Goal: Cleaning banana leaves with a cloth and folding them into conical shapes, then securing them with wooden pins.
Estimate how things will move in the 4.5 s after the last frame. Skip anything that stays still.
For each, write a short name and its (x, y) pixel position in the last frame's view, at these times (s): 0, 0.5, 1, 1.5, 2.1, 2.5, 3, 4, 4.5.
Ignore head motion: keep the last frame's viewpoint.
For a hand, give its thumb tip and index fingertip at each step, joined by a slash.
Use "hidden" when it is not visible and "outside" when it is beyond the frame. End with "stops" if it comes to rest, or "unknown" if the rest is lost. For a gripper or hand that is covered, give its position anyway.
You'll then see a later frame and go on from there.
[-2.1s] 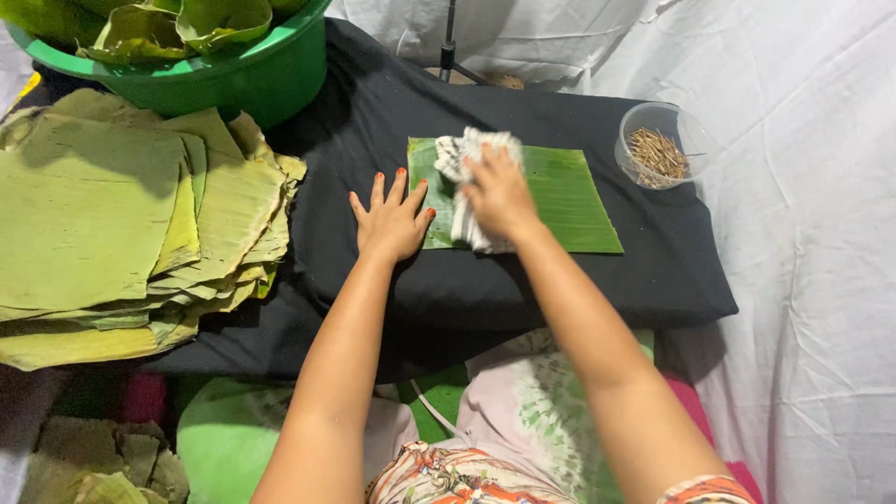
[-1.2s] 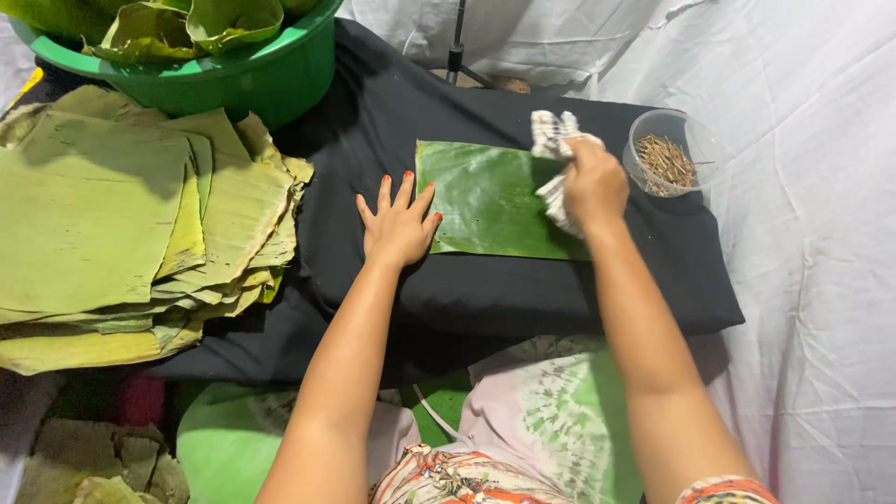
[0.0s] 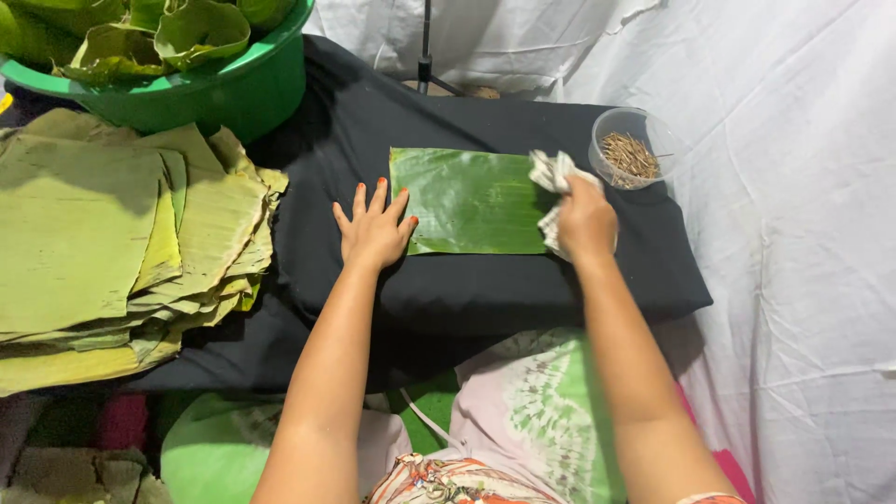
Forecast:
white checked cloth: (557, 189) (509, 175) (594, 187) (650, 219) (654, 236) stops
green banana leaf: (490, 203) (490, 203) (490, 203) (490, 203) (496, 208) (492, 208) (495, 204) (506, 213) (517, 202)
left hand: (410, 218)/(404, 194) (411, 218)/(404, 196) (411, 217)/(404, 195) (412, 208)/(404, 209) (411, 256)/(412, 235) (405, 251)/(413, 229) (400, 241)/(410, 230) (379, 223)/(392, 216) (357, 202)/(375, 193)
right hand: (571, 202)/(566, 180) (481, 198)/(477, 177) (622, 198)/(610, 172) (620, 247)/(622, 221) (606, 248)/(603, 228) (604, 257)/(586, 237) (600, 226)/(602, 215) (621, 200)/(625, 201) (661, 163)/(666, 159)

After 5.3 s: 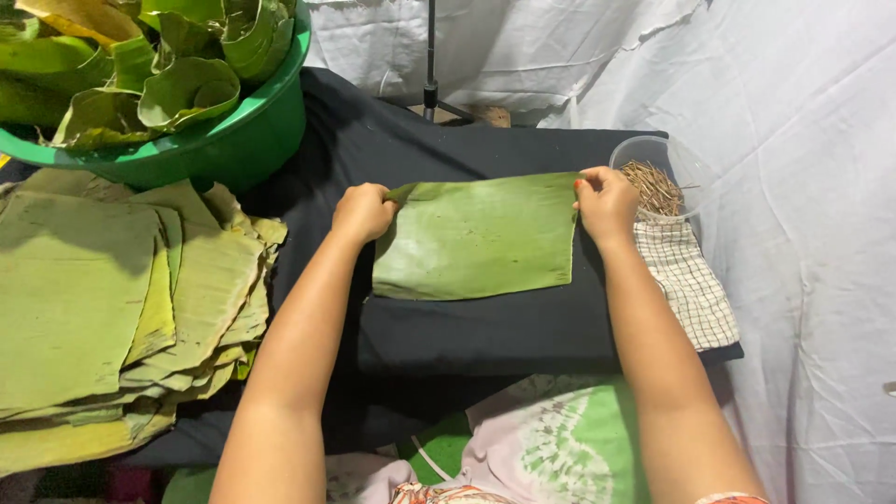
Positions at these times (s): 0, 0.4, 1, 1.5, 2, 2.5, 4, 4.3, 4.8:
green banana leaf: (479, 237) (471, 241) (470, 239) (468, 235) (473, 230) (475, 236) (501, 222) stops
left hand: (392, 207)/(393, 203) (388, 203)/(377, 180) (376, 292)/(350, 252) (437, 280)/(407, 269) (410, 261)/(394, 222) (421, 234)/(440, 205) (440, 242)/(445, 242) (431, 227)/(436, 235) (463, 256)/(475, 239)
right hand: (581, 184)/(580, 177) (563, 214)/(564, 186) (548, 238)/(546, 227) (537, 248)/(530, 240) (549, 247)/(532, 236) (525, 188)/(482, 201) (573, 201)/(530, 216) (582, 197)/(562, 227) (528, 233)/(531, 243)

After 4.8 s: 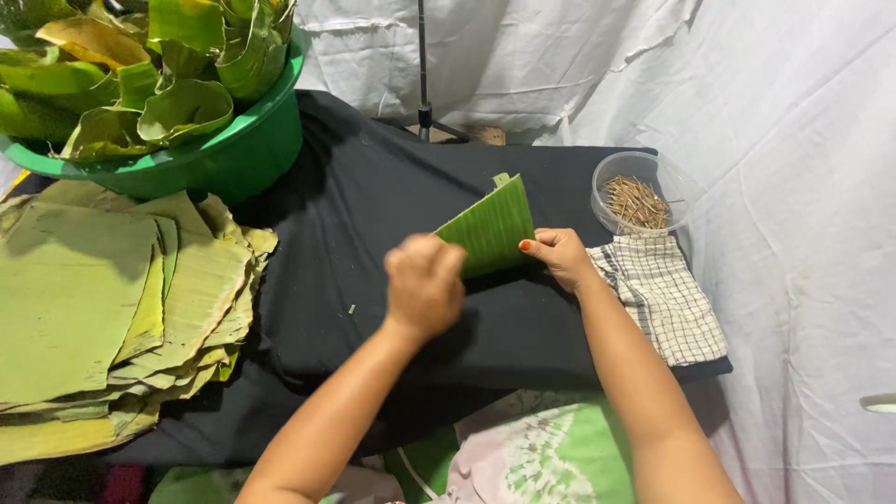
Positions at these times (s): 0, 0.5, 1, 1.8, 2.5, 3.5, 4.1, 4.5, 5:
green banana leaf: (493, 230) (518, 240) (506, 269) (508, 278) (518, 203) (528, 188) (496, 178) (475, 185) (468, 223)
left hand: (452, 267)/(464, 251) (495, 287)/(481, 228) (478, 328)/(490, 308) (475, 323)/(506, 325) (505, 257)/(510, 249) (505, 230)/(514, 236) (491, 222)/(504, 221) (495, 201)/(457, 155) (495, 245)/(484, 234)
right hand: (520, 246)/(523, 256) (546, 260)/(553, 262) (550, 285)/(550, 285) (531, 274)/(575, 271) (528, 245)/(498, 207) (522, 223)/(528, 195) (497, 247)/(504, 206) (494, 249)/(495, 212) (509, 255)/(504, 222)

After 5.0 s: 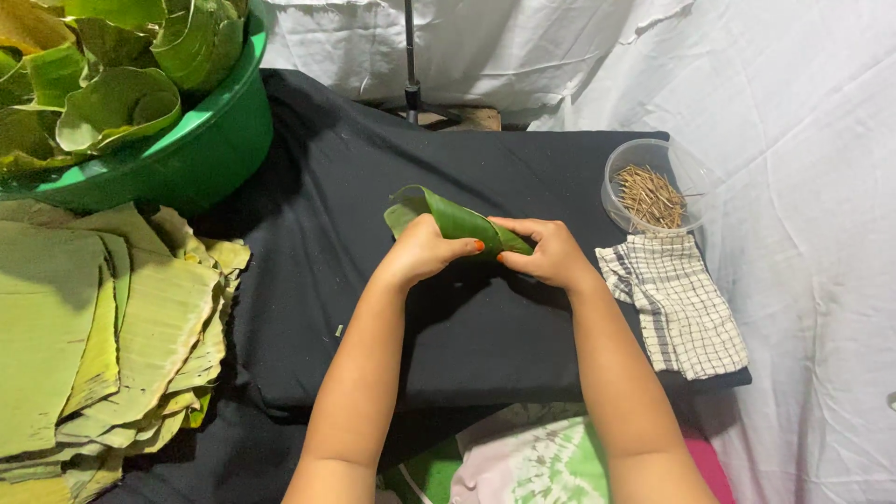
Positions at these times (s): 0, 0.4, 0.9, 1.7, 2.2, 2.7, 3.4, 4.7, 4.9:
green banana leaf: (456, 225) (462, 231) (464, 242) (472, 232) (473, 219) (532, 191) stops
left hand: (487, 252)/(474, 237) (477, 240)/(470, 230) (464, 227)/(462, 227) (468, 221)/(464, 224) (478, 210)/(470, 213) (550, 170)/(545, 178) (554, 177)/(548, 185) (557, 177)/(555, 180) (558, 178)/(555, 183)
right hand: (501, 260)/(495, 224) (512, 229)/(507, 223) (498, 225)/(495, 225) (496, 225)/(494, 224) (503, 220)/(501, 217) (657, 152)/(647, 139) (626, 155)/(622, 165) (586, 161)/(580, 169) (585, 161)/(579, 169)

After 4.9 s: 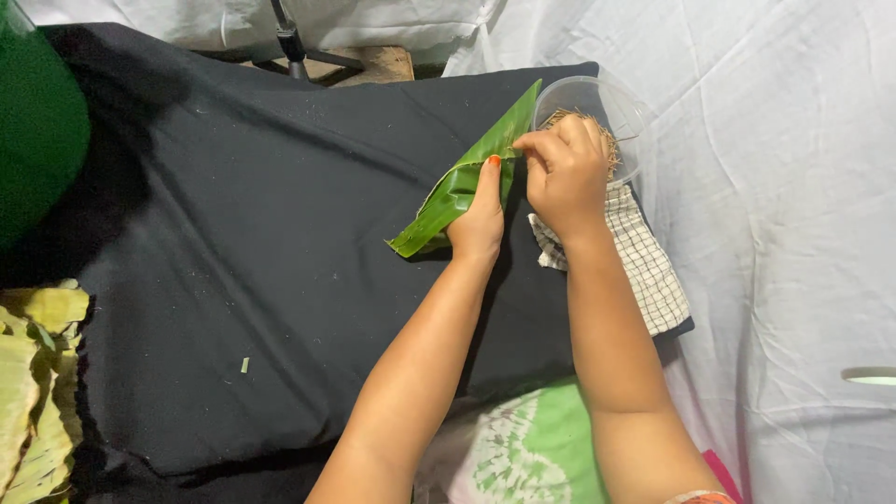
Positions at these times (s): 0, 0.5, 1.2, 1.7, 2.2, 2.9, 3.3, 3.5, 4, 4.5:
green banana leaf: (468, 179) (473, 179) (480, 179) (479, 177) (474, 179) (477, 171) (488, 157) stops
thin wooden pin: (511, 150) (558, 126) (535, 140) (528, 142) (514, 145) (527, 142) stops
right hand: (526, 140)/(520, 150) (567, 123)/(562, 117) (543, 133)/(552, 127) (536, 132)/(543, 131) (515, 139)/(521, 141) (530, 137)/(537, 133) (532, 144)/(546, 139) (535, 144)/(558, 144) (526, 147)/(554, 146) (529, 139)/(562, 138)

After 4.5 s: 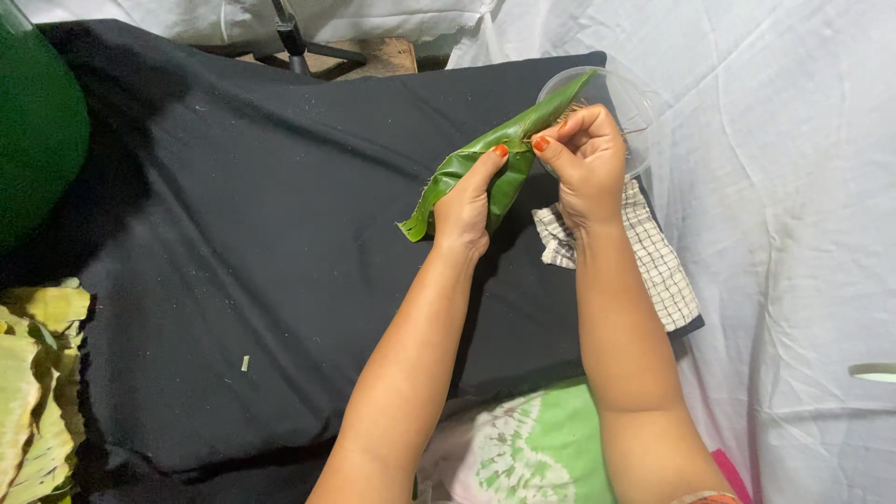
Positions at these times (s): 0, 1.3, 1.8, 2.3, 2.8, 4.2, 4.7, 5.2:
green banana leaf: (493, 153) (555, 154) (534, 132) (502, 63) (535, 59) (475, 131) (193, 102) outside
thin wooden pin: (528, 141) (607, 144) (585, 134) (521, 101) (516, 131) (433, 216) (176, 209) hidden
left hand: (501, 146)/(493, 150) (521, 164)/(530, 158) (468, 129)/(457, 113) (515, 152)/(503, 128) (516, 164)/(496, 118) (399, 211)/(424, 195) (100, 208)/(140, 164) outside
right hand: (532, 135)/(566, 134) (629, 110)/(640, 92) (638, 103)/(631, 102) (561, 141)/(570, 132) (571, 123)/(573, 107) (586, 92)/(504, 62) (318, 37)/outside outside

